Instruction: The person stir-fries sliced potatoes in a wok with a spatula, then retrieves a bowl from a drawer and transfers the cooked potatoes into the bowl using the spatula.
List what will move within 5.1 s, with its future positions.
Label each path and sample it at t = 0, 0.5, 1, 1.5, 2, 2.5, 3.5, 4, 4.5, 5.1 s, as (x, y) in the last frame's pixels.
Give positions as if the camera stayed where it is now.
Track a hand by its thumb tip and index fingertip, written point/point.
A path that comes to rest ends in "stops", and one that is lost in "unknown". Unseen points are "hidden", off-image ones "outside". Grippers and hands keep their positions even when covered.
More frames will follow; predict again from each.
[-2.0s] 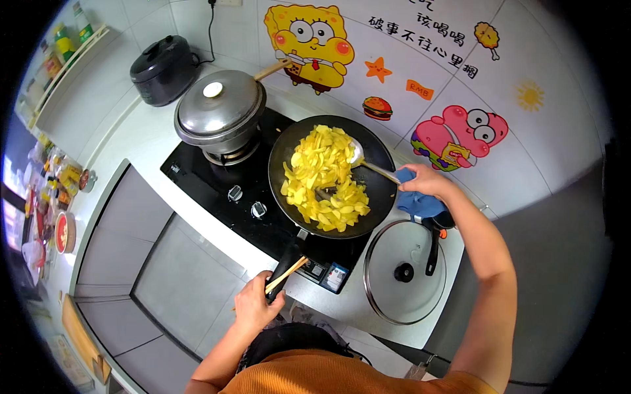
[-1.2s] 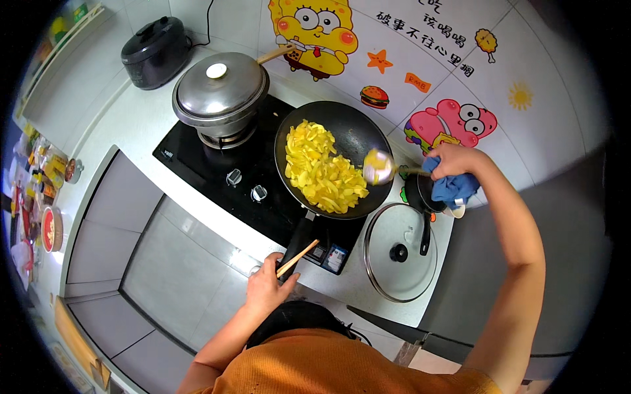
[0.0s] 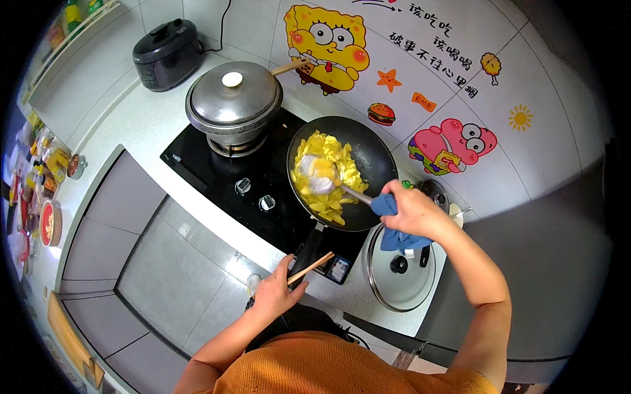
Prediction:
metal spatula: (349, 191) (395, 179) (367, 146) (382, 198) (410, 190) (349, 170) (355, 197) (393, 212) (383, 174) (393, 205)
blue cloth: (397, 227) (435, 217) (395, 172) (419, 238) (450, 217) (375, 208) (387, 231) (420, 258) (394, 208) (440, 232)
pair of wooden chopsticks: (307, 270) (306, 270) (294, 266) (281, 253) (282, 254) (274, 252) (256, 212) (266, 186) (239, 225) (246, 241)
sliced potatoes: (325, 175) (334, 175) (336, 175) (338, 183) (337, 183) (329, 183) (341, 187) (343, 193) (342, 192) (348, 193)
left hand: (305, 285)/(289, 256) (304, 284)/(290, 255) (294, 277)/(281, 264) (286, 264)/(279, 255) (286, 267)/(281, 259) (278, 264)/(276, 259) (265, 222)/(262, 223) (273, 203)/(261, 195) (251, 225)/(250, 222) (259, 244)/(258, 241)
right hand: (387, 219)/(389, 193) (429, 208)/(434, 194) (401, 168)/(397, 157) (429, 242)/(416, 218) (435, 202)/(434, 190) (386, 208)/(372, 186) (399, 237)/(385, 216) (429, 271)/(425, 240) (402, 217)/(402, 191) (447, 233)/(431, 220)

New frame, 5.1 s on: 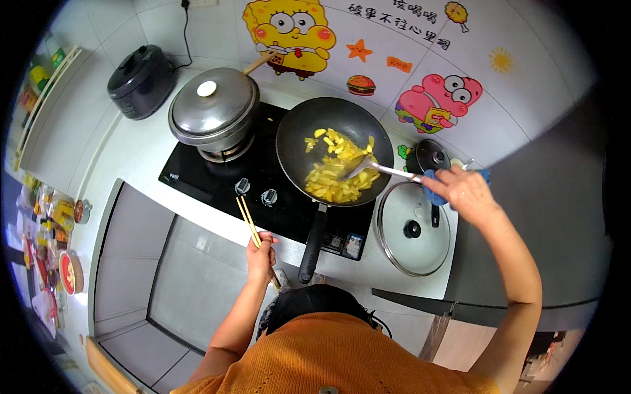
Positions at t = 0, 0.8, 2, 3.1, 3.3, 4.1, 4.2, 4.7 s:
metal spatula: (387, 170) (369, 135) (367, 153) (383, 174) (405, 154) (399, 167) (387, 181) (379, 177)
blue cloth: (440, 188) (400, 169) (386, 195) (412, 209) (455, 182) (463, 183) (455, 193) (443, 190)
sliced potatoes: (340, 167) (329, 155) (330, 162) (333, 170) (335, 171) (331, 167) (329, 167) (330, 158)
right hand: (448, 188)/(429, 178) (412, 172)/(397, 151) (395, 203)/(389, 172) (416, 204)/(401, 182) (460, 179)/(440, 161) (463, 171)/(438, 165) (455, 181)/(429, 174) (443, 183)/(419, 171)

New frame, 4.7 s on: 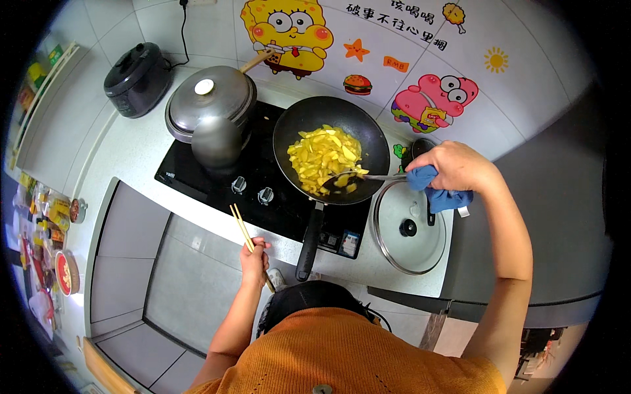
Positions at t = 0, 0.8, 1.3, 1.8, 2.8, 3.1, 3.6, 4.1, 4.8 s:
metal spatula: (374, 177) (345, 143) (390, 174) (375, 182) (377, 165) (377, 179) (379, 190) (384, 166) (393, 192)
blue cloth: (438, 190) (389, 174) (443, 199) (420, 213) (408, 208) (424, 215) (425, 213) (433, 201) (435, 213)
right hand: (438, 183)/(414, 171) (400, 176)/(379, 156) (450, 202)/(435, 194) (430, 214)/(412, 199) (416, 216)/(406, 191) (432, 215)/(417, 204) (431, 214)/(421, 207) (442, 199)/(426, 188) (442, 212)/(431, 206)

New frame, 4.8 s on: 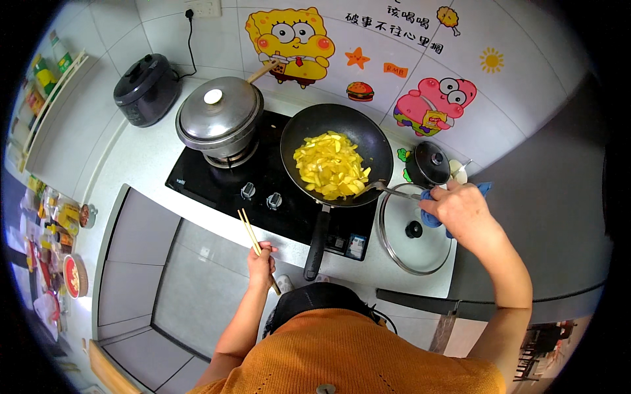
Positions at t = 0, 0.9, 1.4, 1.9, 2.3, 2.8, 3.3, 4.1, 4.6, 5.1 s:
metal spatula: (394, 192) (347, 173) (391, 187) (391, 175) (368, 182) (361, 194) stops
blue cloth: (435, 211) (390, 195) (437, 212) (428, 214) (374, 229) (406, 237) (294, 238) (184, 216) (164, 171) (151, 169)
pair of wooden chopsticks: (257, 249) (256, 248) (263, 246) (254, 248) (253, 247) (239, 247) (197, 283) (118, 307) (98, 296) (91, 254)
left hand: (267, 246)/(267, 244) (265, 247)/(265, 244) (272, 245)/(272, 241) (264, 247)/(264, 243) (264, 246)/(264, 243) (251, 245)/(251, 243) (203, 277)/(203, 275) (114, 300)/(120, 295) (96, 290)/(100, 285) (92, 247)/(98, 247)
right hand: (441, 209)/(431, 204) (402, 201)/(386, 192) (447, 211)/(430, 202) (438, 218)/(424, 194) (381, 238)/(379, 211) (408, 231)/(416, 207) (283, 234)/(285, 208) (180, 207)/(177, 206) (156, 151)/(164, 151) (164, 207)/(165, 203)

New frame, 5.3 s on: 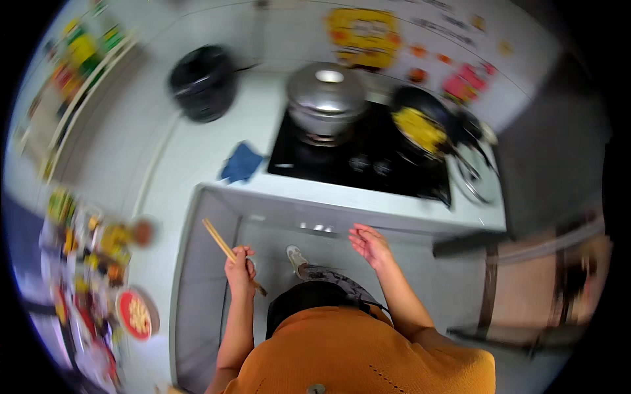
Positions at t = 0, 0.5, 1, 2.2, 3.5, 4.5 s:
pair of wooden chopsticks: (232, 255) (327, 249) (389, 259) (381, 251) (393, 269) (405, 263)
dish rack drawer: (380, 227) (380, 227) (433, 227) (449, 258) (470, 252) (470, 252)
left hand: (241, 248)/(246, 249) (338, 244)/(340, 248) (396, 253)/(396, 258) (389, 247)/(390, 251) (398, 264)/(398, 268) (411, 258)/(410, 262)
right hand: (363, 229)/(358, 224) (435, 252)/(431, 248) (450, 235)/(441, 227) (437, 271)/(429, 276) (448, 239)/(453, 244) (458, 249)/(459, 249)

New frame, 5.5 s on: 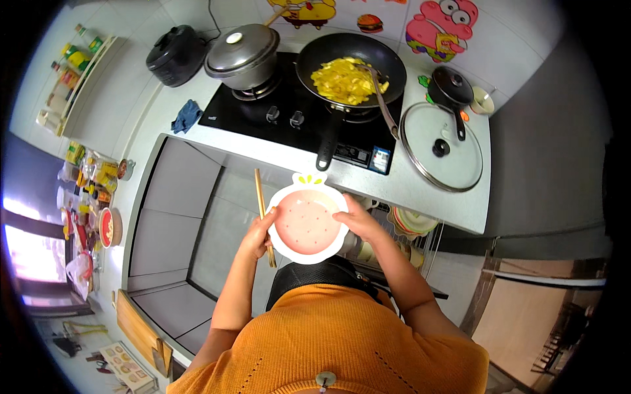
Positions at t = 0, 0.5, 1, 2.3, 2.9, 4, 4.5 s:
metal spatula: (382, 102) (382, 102) (382, 102) (384, 79) (381, 86) (391, 84) (373, 95)
pair of wooden chopsticks: (263, 215) (242, 215) (225, 205) (233, 112) stops
pink and white strawberry bowl: (308, 222) (285, 210) (264, 191) (273, 120) (274, 116) (274, 115) (276, 110)
left hand: (274, 207)/(280, 221) (256, 210)/(263, 215) (235, 199)/(241, 199) (246, 111)/(251, 111) (247, 109)/(251, 110) (246, 109)/(251, 110) (249, 104)/(253, 105)
right hand: (332, 217)/(332, 198) (317, 194)/(312, 189) (405, 136)/(409, 124) (404, 114)/(406, 105) (401, 124)/(402, 117) (412, 116)/(414, 107) (399, 116)/(395, 113)

